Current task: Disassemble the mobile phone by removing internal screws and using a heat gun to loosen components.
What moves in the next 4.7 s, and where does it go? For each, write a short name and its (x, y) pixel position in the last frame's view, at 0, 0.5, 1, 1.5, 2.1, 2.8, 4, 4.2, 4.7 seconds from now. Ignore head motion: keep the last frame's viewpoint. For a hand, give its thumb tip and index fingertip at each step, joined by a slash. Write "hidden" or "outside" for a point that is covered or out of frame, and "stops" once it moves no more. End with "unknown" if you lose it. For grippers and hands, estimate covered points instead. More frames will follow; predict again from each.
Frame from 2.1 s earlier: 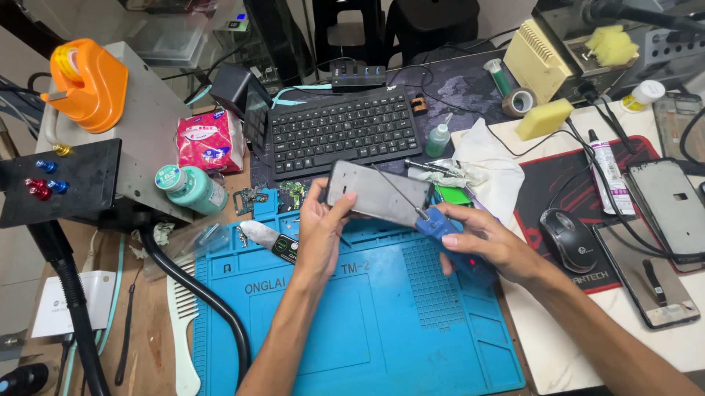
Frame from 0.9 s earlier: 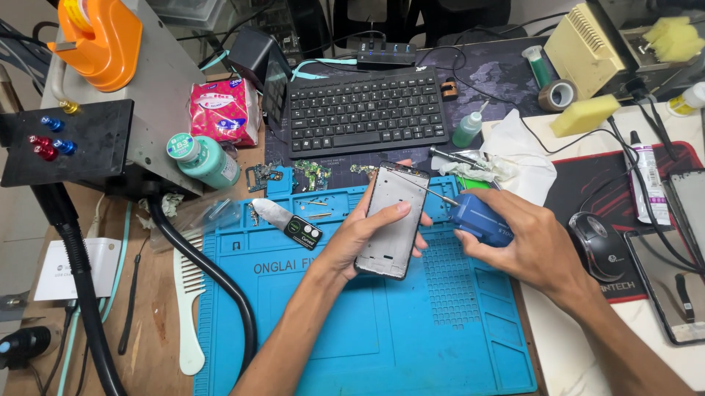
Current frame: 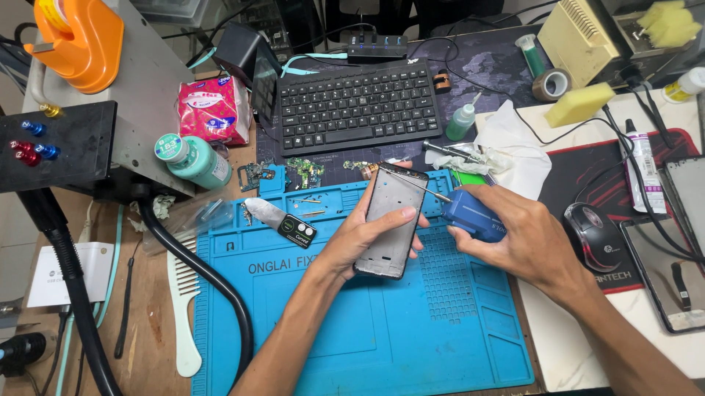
phone frame with silver plate: (391, 221) (392, 218) (395, 220) (385, 214) (381, 208) (388, 217) (415, 214) stops
blue electric screwdriver tool: (476, 216) (475, 214) (479, 210) (478, 208) (478, 206) (489, 213) (482, 219) (477, 222) (471, 237)
left hand: (413, 211)/(409, 170) (413, 210)/(407, 165) (423, 213)/(410, 167) (401, 203)/(395, 164) (389, 191)/(385, 149) (401, 196)/(398, 151) (378, 195)/(380, 183) (365, 191)/(370, 193) (386, 216)/(378, 189)
right hand: (455, 231)/(462, 194) (453, 229)/(460, 190) (453, 226)/(467, 184) (453, 222)/(467, 181) (456, 219)/(463, 183) (472, 197)/(461, 184) (462, 213)/(452, 193) (455, 221)/(445, 201) (448, 252)/(443, 237)

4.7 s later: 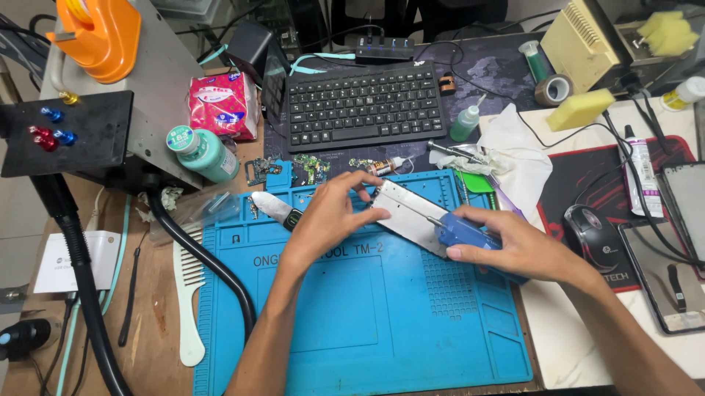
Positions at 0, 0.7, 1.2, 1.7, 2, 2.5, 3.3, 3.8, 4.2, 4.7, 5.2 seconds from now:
blue electric screwdriver tool: (471, 239) (472, 245) (473, 246) (503, 238) (491, 229) (487, 235) (500, 239) (499, 243) (539, 227) (495, 226) (486, 225)
left hand: (389, 216)/(382, 189) (390, 221)/(374, 223) (382, 225)/(366, 225) (346, 205)/(334, 211) (373, 193)/(371, 202) (399, 208)/(387, 211) (389, 219)/(377, 222) (386, 223)/(372, 227) (322, 189)/(308, 197) (387, 202)/(392, 186) (376, 194)/(374, 197)
right hand: (449, 253)/(444, 239) (453, 267)/(445, 246) (456, 270)/(445, 245) (489, 263)/(474, 237) (481, 250)/(471, 206) (473, 257)/(459, 225) (489, 270)/(469, 236) (493, 273)/(471, 233) (535, 254)/(515, 218) (479, 250)/(470, 208) (464, 250)/(459, 214)

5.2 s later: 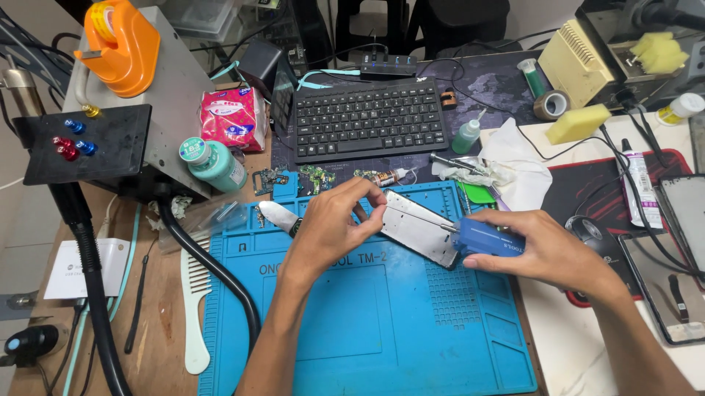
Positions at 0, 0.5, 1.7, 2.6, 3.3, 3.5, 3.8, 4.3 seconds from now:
blue electric screwdriver tool: (489, 240) (476, 235) (484, 244) (480, 240) (480, 240) (473, 243) (441, 264) (339, 277)
left hand: (381, 209)/(378, 212) (369, 197)/(373, 200) (379, 206)/(375, 210) (349, 201)/(339, 203) (341, 198)/(340, 199) (341, 184)/(330, 194) (159, 173)/(213, 211) (82, 210)/(141, 197)
right hand: (468, 265)/(462, 228) (452, 261)/(454, 215) (464, 273)/(458, 229) (463, 268)/(455, 226) (462, 267)/(455, 227) (457, 270)/(448, 236) (429, 271)/(421, 264) (313, 261)/(312, 277)

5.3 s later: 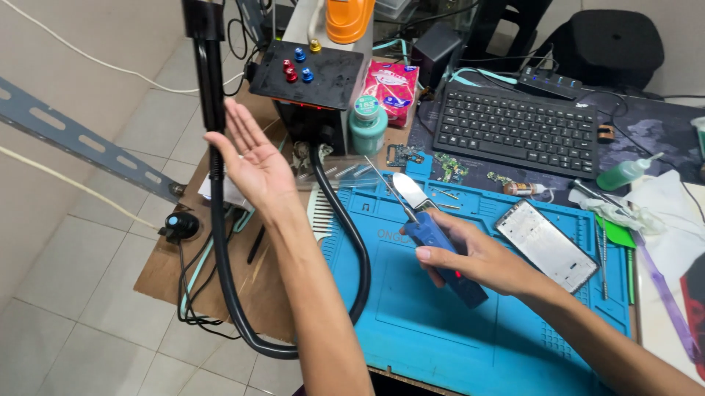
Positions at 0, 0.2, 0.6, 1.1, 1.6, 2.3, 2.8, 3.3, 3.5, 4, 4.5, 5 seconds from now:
blue electric screwdriver tool: (443, 255) (519, 255) (608, 235) (586, 261) (590, 269) (603, 270) stops
black hot air gun with hose: (207, 66) (233, 47) (481, 109) (670, 112) (581, 128) (582, 142) (584, 142) (584, 145) (579, 140) (570, 136) (570, 138) (572, 141)
left hand: (205, 133)/(222, 113) (199, 122)/(218, 96) (299, 129)/(331, 94) (506, 104)/(509, 99) (550, 98)/(527, 131) (562, 127)/(529, 172) (566, 133)/(530, 173) (567, 140)/(530, 178) (560, 129)/(526, 172) (550, 124)/(523, 167) stops
right hand: (415, 252)/(407, 246) (500, 226)/(480, 231) (610, 195)/(575, 195) (579, 222)/(546, 220) (585, 229)/(551, 232) (602, 233)/(562, 228) stops

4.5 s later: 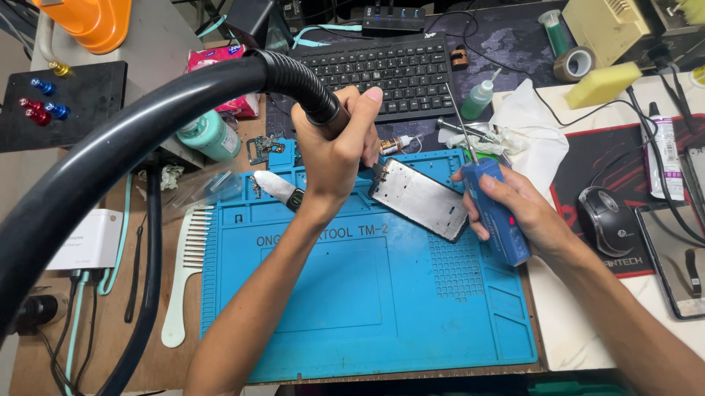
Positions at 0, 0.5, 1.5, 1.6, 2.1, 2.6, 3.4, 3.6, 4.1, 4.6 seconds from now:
black hot air gun with hose: (339, 129) (340, 133) (354, 133) (352, 133) (354, 135) (357, 137) (356, 134) (352, 133) (353, 137) (359, 133)
left hand: (378, 91)/(370, 148) (374, 90)/(366, 147) (397, 105)/(373, 152) (395, 98)/(374, 152) (396, 101)/(377, 156) (397, 103)/(379, 158) (400, 108)/(374, 157) (392, 99)/(372, 152) (391, 101)/(375, 157) (407, 109)/(377, 157)

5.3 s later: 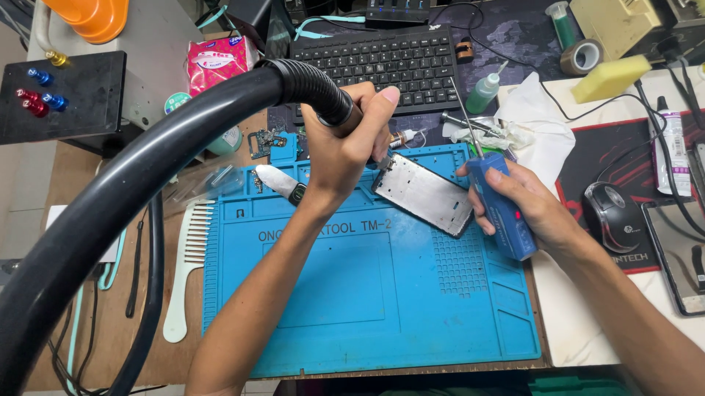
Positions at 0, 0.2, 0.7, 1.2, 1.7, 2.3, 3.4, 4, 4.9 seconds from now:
left hand: (395, 89)/(374, 146) (394, 89)/(376, 147) (405, 92)/(379, 148) (411, 100)/(378, 147) (402, 89)/(379, 145) (400, 88)/(377, 145) (401, 89)/(378, 147) (406, 94)/(381, 150) (410, 97)/(379, 149)

